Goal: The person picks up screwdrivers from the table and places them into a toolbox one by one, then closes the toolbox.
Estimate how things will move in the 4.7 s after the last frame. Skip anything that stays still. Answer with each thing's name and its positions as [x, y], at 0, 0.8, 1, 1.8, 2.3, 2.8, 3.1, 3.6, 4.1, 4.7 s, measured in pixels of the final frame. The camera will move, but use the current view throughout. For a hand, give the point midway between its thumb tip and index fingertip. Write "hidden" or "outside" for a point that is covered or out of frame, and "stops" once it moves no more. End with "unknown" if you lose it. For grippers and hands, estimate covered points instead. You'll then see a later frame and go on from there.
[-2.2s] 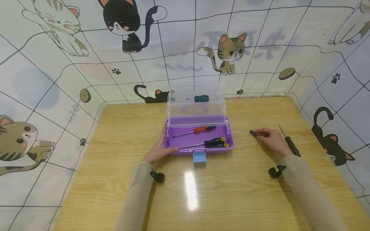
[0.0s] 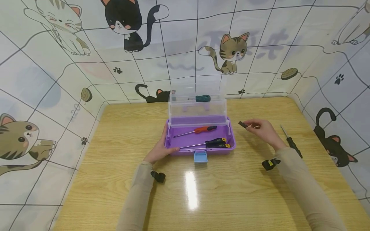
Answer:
small black screwdriver: [246, 126] [241, 122] [239, 122] [230, 119] [221, 119] [212, 118] [210, 119] [203, 119] [194, 118] [189, 119]
right hand: [248, 126] [243, 122] [242, 122] [232, 119] [223, 119] [214, 118] [212, 119] [205, 119] [194, 118] [189, 119]

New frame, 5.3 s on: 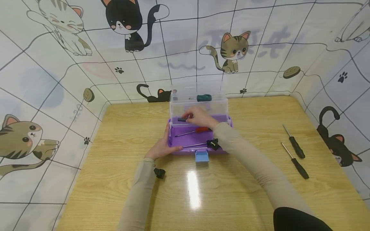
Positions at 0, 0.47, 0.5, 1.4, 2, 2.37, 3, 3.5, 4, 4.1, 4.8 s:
right hand: [186, 120] [189, 118] [190, 118] [202, 115] [209, 117] [215, 119] [227, 119] [239, 121] [249, 120] [251, 120] [275, 126]

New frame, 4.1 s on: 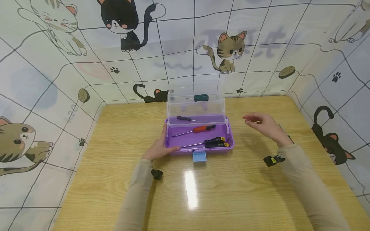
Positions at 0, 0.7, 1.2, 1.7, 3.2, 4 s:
right hand: [247, 120] [272, 125] [276, 136] [279, 144] [290, 157] [290, 158]

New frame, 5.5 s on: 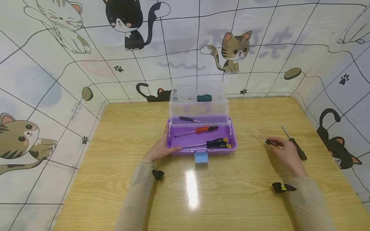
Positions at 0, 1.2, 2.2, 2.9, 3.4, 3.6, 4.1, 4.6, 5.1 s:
black-handled screwdriver: [269, 142] [254, 131] [241, 126] [230, 121] [224, 120] [221, 119] [213, 118] [208, 118] [205, 119]
right hand: [271, 142] [256, 130] [243, 125] [233, 121] [227, 120] [224, 119] [216, 118] [212, 118] [209, 118]

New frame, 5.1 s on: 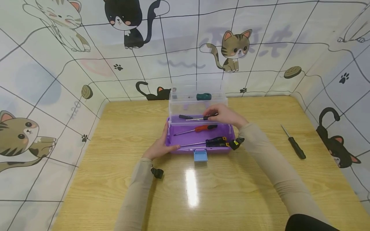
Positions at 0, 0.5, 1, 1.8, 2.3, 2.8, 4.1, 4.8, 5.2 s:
right hand: [208, 117] [211, 113] [223, 114] [241, 120] [262, 125] [276, 129] [298, 140] stops

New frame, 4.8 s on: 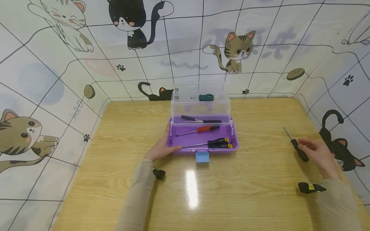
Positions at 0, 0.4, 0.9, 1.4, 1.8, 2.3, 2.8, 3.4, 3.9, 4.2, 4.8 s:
black-handled screwdriver: [295, 144] [295, 144] [295, 144] [295, 143] [295, 143] [294, 143] [292, 140] [289, 137] [286, 135] [284, 135] [281, 134]
right hand: [301, 143] [301, 143] [300, 144] [300, 145] [299, 146] [298, 145] [296, 142] [292, 140] [289, 138] [287, 138] [284, 136]

